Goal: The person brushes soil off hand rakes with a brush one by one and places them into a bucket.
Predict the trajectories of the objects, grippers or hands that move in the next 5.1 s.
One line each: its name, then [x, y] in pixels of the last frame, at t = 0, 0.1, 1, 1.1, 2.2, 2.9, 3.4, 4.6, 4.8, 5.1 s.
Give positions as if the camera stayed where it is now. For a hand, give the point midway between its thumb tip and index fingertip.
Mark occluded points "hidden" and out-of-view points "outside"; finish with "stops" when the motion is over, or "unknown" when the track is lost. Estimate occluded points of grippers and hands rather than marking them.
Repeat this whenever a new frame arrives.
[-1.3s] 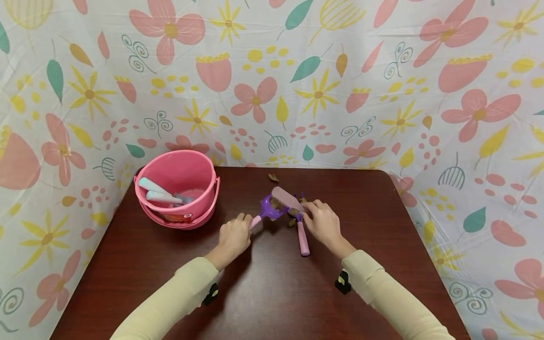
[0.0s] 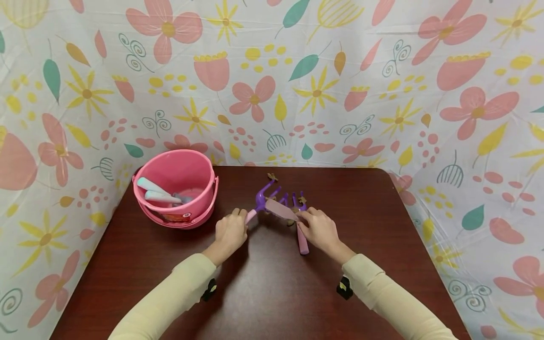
pink brush: [286, 212] [286, 212] [284, 201] [284, 203] [294, 204] [286, 208] [294, 206] [285, 208] [286, 208] [291, 208]
right hand: [307, 219] [307, 219] [304, 208] [304, 210] [314, 211] [307, 213] [314, 211] [307, 213] [307, 213] [312, 213]

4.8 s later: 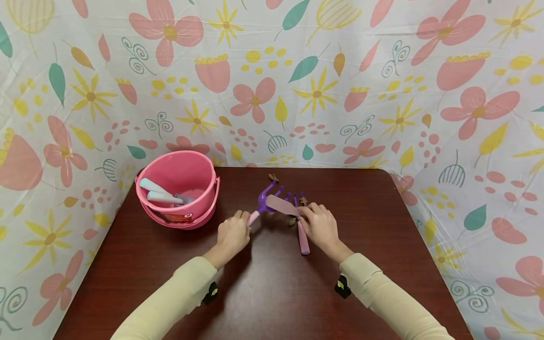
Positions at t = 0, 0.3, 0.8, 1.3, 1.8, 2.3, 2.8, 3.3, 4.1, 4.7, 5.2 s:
pink brush: [286, 208] [292, 208] [296, 203] [305, 196] [304, 194] [300, 194] [289, 196] [280, 197] [274, 201] [284, 199] [292, 199]
left hand: [257, 224] [256, 226] [255, 226] [259, 224] [265, 222] [271, 219] [275, 221] [276, 222] [276, 223] stops
right hand: [308, 213] [313, 213] [319, 208] [327, 203] [326, 202] [320, 202] [311, 203] [302, 204] [296, 207] [306, 206] [315, 207]

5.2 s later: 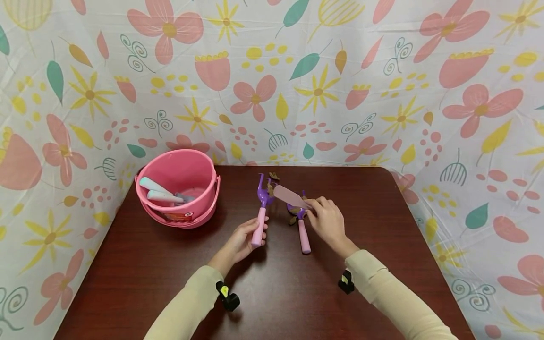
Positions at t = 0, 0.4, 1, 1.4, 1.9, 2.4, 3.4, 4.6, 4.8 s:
purple hand rake with pink handle: [264, 208] [264, 208] [265, 209] [266, 209] [265, 209] [264, 209] [267, 210] [270, 213] [272, 215]
pink brush: [293, 198] [298, 200] [290, 196] [287, 197] [296, 197] [300, 200] [277, 201] [295, 195] [300, 193]
right hand: [316, 206] [320, 207] [313, 203] [309, 205] [317, 206] [321, 207] [299, 208] [314, 204] [318, 203]

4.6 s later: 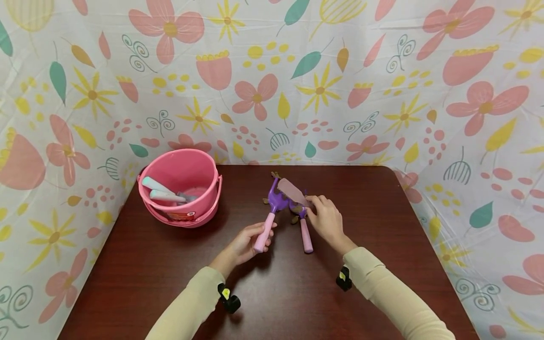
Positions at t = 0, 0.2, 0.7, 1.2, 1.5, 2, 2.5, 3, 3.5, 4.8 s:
purple hand rake with pink handle: [272, 212] [274, 214] [270, 212] [268, 209] [269, 208] [267, 199] [260, 189] [248, 181] [224, 173] [171, 173]
pink brush: [297, 195] [302, 192] [308, 193] [309, 196] [309, 197] [309, 199] [310, 199] [309, 199] [309, 203] [307, 203]
left hand: [279, 226] [281, 228] [277, 227] [273, 223] [272, 222] [267, 210] [258, 199] [245, 189] [221, 179] [165, 179]
right hand: [316, 203] [320, 203] [327, 204] [329, 206] [329, 208] [330, 209] stops

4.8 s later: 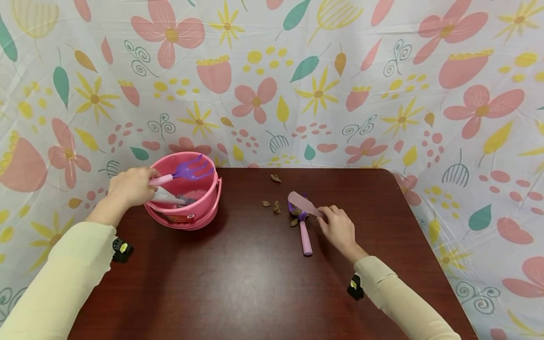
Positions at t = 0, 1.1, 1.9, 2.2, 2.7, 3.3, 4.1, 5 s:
purple hand rake with pink handle: [173, 177] [178, 184] [185, 195] [182, 200] stops
pink brush: [307, 205] [308, 205] [309, 206] [310, 206] [313, 205] [320, 203] [323, 201] [330, 198]
left hand: [166, 183] [170, 187] [185, 196] [183, 196] [177, 184] [197, 178] [246, 190] [283, 211]

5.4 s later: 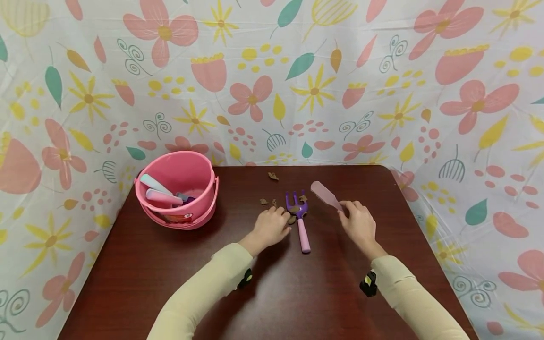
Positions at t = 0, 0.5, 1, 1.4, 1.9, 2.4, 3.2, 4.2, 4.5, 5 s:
purple hand rake with pink handle: [300, 220] [300, 220] [300, 219] [300, 219] [297, 218] [296, 218] [294, 216] [278, 213] [271, 214] [266, 214]
pink brush: [328, 196] [328, 197] [329, 196] [329, 198] [329, 199] [329, 199] [327, 199] [324, 196] [321, 194] [305, 196]
left hand: [297, 223] [310, 228] [314, 228] [310, 231] [304, 231] [303, 228] [298, 228] [277, 225] [269, 226] [262, 226]
right hand: [348, 207] [349, 208] [350, 207] [350, 208] [350, 208] [350, 209] [348, 209] [344, 206] [341, 204] [326, 205]

